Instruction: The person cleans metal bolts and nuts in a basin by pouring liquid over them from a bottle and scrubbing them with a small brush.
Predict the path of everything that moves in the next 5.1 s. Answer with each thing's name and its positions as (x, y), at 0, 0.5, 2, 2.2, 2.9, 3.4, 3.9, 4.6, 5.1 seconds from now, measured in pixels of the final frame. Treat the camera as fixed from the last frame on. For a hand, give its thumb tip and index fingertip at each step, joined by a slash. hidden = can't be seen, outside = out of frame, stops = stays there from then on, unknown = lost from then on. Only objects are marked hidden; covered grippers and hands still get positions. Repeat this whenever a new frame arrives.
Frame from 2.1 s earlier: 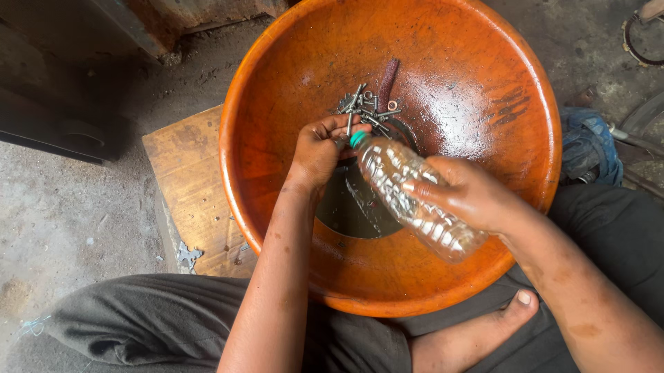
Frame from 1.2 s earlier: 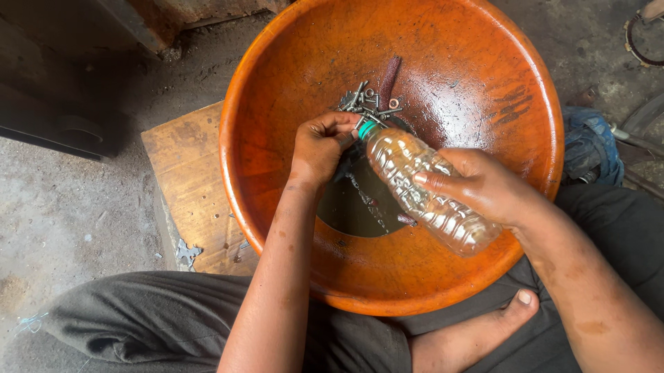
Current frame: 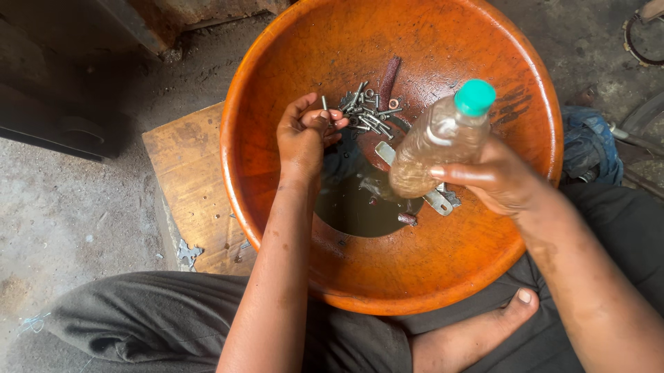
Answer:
clear plastic bottle with green cap: (440, 142) (462, 183) (339, 163) (334, 163) (361, 154) (458, 205) (449, 202) stops
long steel bolt: (325, 106) (323, 106) outside hidden hidden hidden hidden hidden hidden
rolled maroon sandpaper strip: (388, 82) (388, 82) (388, 82) (388, 82) (388, 82) (388, 82) (388, 82) (390, 96) (391, 111)
left hand: (321, 113)/(315, 96) (319, 113)/(320, 101) (375, 119)/(320, 81) (368, 127)/(318, 81) (395, 145)/(359, 115) (495, 264)/(512, 193) (362, 161)/(368, 138) (320, 123)/(323, 115) (334, 115)/(339, 101)
right hand: (436, 174)/(420, 137) (494, 201)/(495, 209) outside outside outside (656, 117)/(661, 106) (629, 101)/(633, 87) (365, 109)/(359, 99) (374, 155)/(373, 62)

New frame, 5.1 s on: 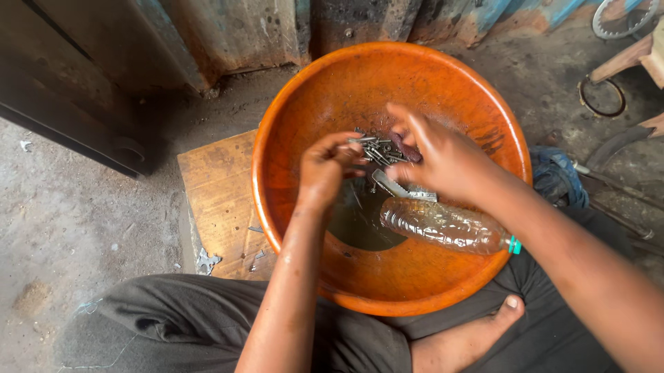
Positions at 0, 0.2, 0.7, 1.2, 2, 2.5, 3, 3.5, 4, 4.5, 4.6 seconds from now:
clear plastic bottle with green cap: (448, 226) (440, 228) (477, 168) (476, 177) (482, 162) stops
long steel bolt: (359, 141) (335, 147) (342, 153) (347, 154) (344, 154) (346, 166) (347, 176) (349, 186) hidden hidden hidden
serrated metal blade: (394, 188) (394, 188) (394, 188) (394, 188) (399, 204) (417, 195) stops
left hand: (360, 148)/(364, 137) (327, 142)/(331, 141) (335, 148)/(339, 150) (341, 152)/(345, 153) (349, 153)/(346, 161) (331, 142)/(333, 164) (350, 167)/(377, 173) (332, 170)/(357, 171) (348, 173)/(368, 177) (349, 167)/(364, 170) (344, 166)/(359, 170)
right hand: (393, 178)/(395, 109) (428, 258)/(398, 194) (443, 200)/(427, 142) (452, 218)/(414, 169) (418, 227)/(404, 215) (346, 239)/(345, 226) (378, 169)/(367, 176) (371, 228)/(380, 226) (364, 182)/(360, 198) (385, 228)/(379, 224) (385, 251)/(372, 233)

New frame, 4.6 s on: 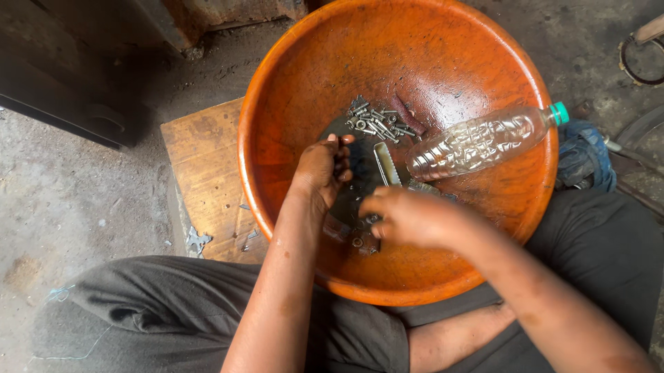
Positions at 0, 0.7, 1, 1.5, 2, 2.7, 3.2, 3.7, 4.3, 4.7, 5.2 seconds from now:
long steel bolt: hidden (352, 153) (362, 141) (376, 146) (382, 142) (398, 149) hidden hidden hidden hidden (405, 131)
folded maroon sandpaper piece: (351, 234) (351, 234) (346, 231) (380, 213) (400, 144) (406, 147) hidden hidden hidden (417, 148) hidden
serrated metal blade: (389, 171) (390, 180) (413, 177) stops
left hand: (336, 135)/(353, 139) (348, 139)/(353, 142) (352, 138)/(358, 136) (367, 150)/(372, 140) (383, 148)/(383, 139) (394, 147)/(386, 144) (399, 141)/(392, 153) (402, 143)/(396, 142) (401, 135)/(392, 138) (404, 134)/(401, 146) (405, 136)/(393, 138)
right hand: (378, 229)/(365, 209) (406, 228)/(392, 208) (380, 250)/(378, 242) (386, 220)/(386, 210) (390, 147)/(397, 133) (401, 153)/(404, 148) (413, 150)/(413, 153) (411, 144)/(415, 140) (412, 149)/(406, 138) (416, 149)/(421, 145) (405, 149)/(416, 144)

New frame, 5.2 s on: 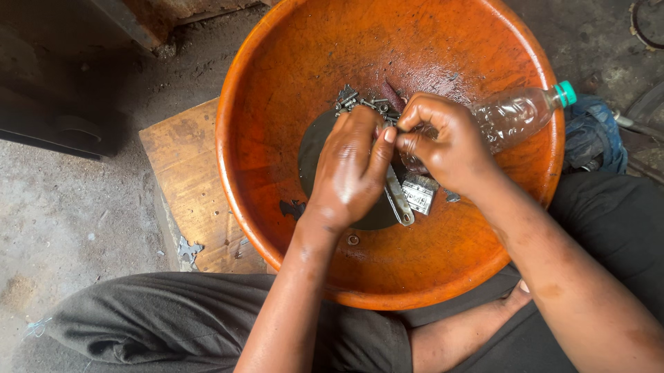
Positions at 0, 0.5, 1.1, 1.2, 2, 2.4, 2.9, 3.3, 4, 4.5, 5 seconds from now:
long steel bolt: (392, 124) (386, 125) (385, 122) (398, 125) (402, 124) (396, 122) (392, 133) (412, 122) (424, 119) (404, 136) (406, 130)
folded maroon sandpaper piece: hidden hidden hidden hidden (382, 126) (378, 131) (374, 141) (391, 123) (395, 130) (383, 144) (385, 136)
left hand: (391, 132)/(380, 134) (386, 137)/(380, 133) (389, 135)/(380, 140) (389, 134)/(391, 132) (333, 102)/(350, 110) (321, 101)/(341, 109) (252, 109)/(330, 76) (333, 135)/(334, 149) (247, 97)/(338, 85) (230, 103)/(334, 61) (231, 102)/(338, 61)
right hand: (395, 143)/(406, 137) (392, 138)/(398, 133) (398, 134)/(396, 129) (400, 136)/(409, 129) (394, 131)/(408, 125) (391, 133)/(385, 121) (390, 142)/(379, 133) (406, 130)/(411, 121) (414, 131)/(413, 124) (408, 137)/(398, 134) (403, 139)/(393, 128)

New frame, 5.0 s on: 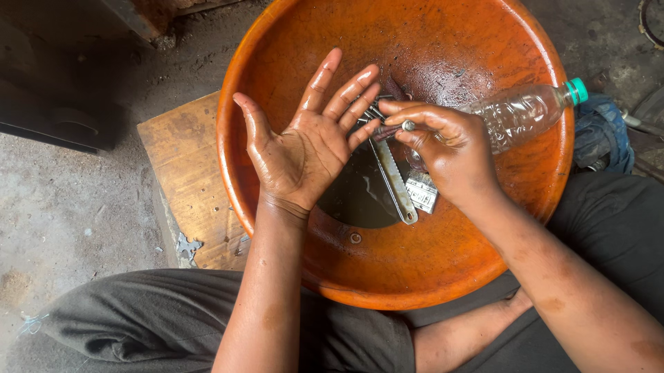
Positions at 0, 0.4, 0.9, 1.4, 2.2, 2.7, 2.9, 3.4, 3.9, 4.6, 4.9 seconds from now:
long steel bolt: (408, 126) (402, 136) (402, 136) (412, 128) (407, 125) (412, 111) (404, 116) (406, 119) (405, 119) (399, 120) (399, 121)
folded maroon sandpaper piece: (386, 133) (381, 143) (378, 143) (390, 125) (382, 127) (387, 113) (387, 110) (383, 119) (384, 131) (374, 122) (377, 134)
left hand: (228, 97)/(339, 55) (224, 95)/(337, 50) (356, 105)/(366, 86) (382, 130)/(385, 112) (354, 104)/(370, 102) (396, 138)/(391, 109) (387, 119)/(382, 96) (387, 122)/(386, 117) (317, 97)/(333, 90) stops
right hand: (404, 135)/(395, 124) (398, 147)/(387, 142) (392, 140)/(392, 135) (396, 135)/(397, 129) (402, 131)/(397, 125) (401, 119)/(392, 106) (398, 124)/(383, 100) (397, 127)/(394, 115) (401, 129)/(388, 118) (389, 128)/(401, 123) (401, 133)/(391, 127)

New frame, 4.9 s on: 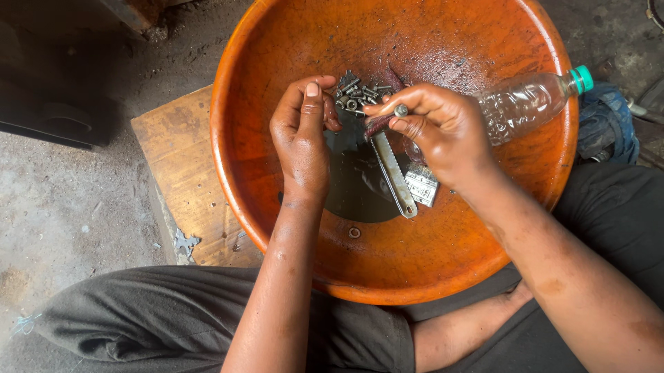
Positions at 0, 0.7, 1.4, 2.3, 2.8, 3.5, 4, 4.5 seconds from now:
long steel bolt: (400, 111) (410, 111) (408, 130) (415, 123) (421, 109) (439, 95) (418, 116) (406, 134)
folded maroon sandpaper piece: (378, 124) (393, 110) (383, 137) (390, 116) (394, 117) (408, 98) (397, 116) (383, 135)
left hand: (312, 85)/(333, 82) (305, 84)/(327, 84) (279, 79)/(306, 83) (250, 76)/(300, 81) (305, 77)/(349, 86) (369, 145)/(340, 82) (365, 146)/(349, 80) (369, 142)/(367, 102)
right hand: (402, 124)/(392, 117) (405, 113)/(411, 108) (413, 131)/(395, 130) (406, 121)/(419, 121) (412, 114)/(416, 111) (423, 105)/(437, 99) (406, 131)/(426, 123) (389, 147)/(409, 133)

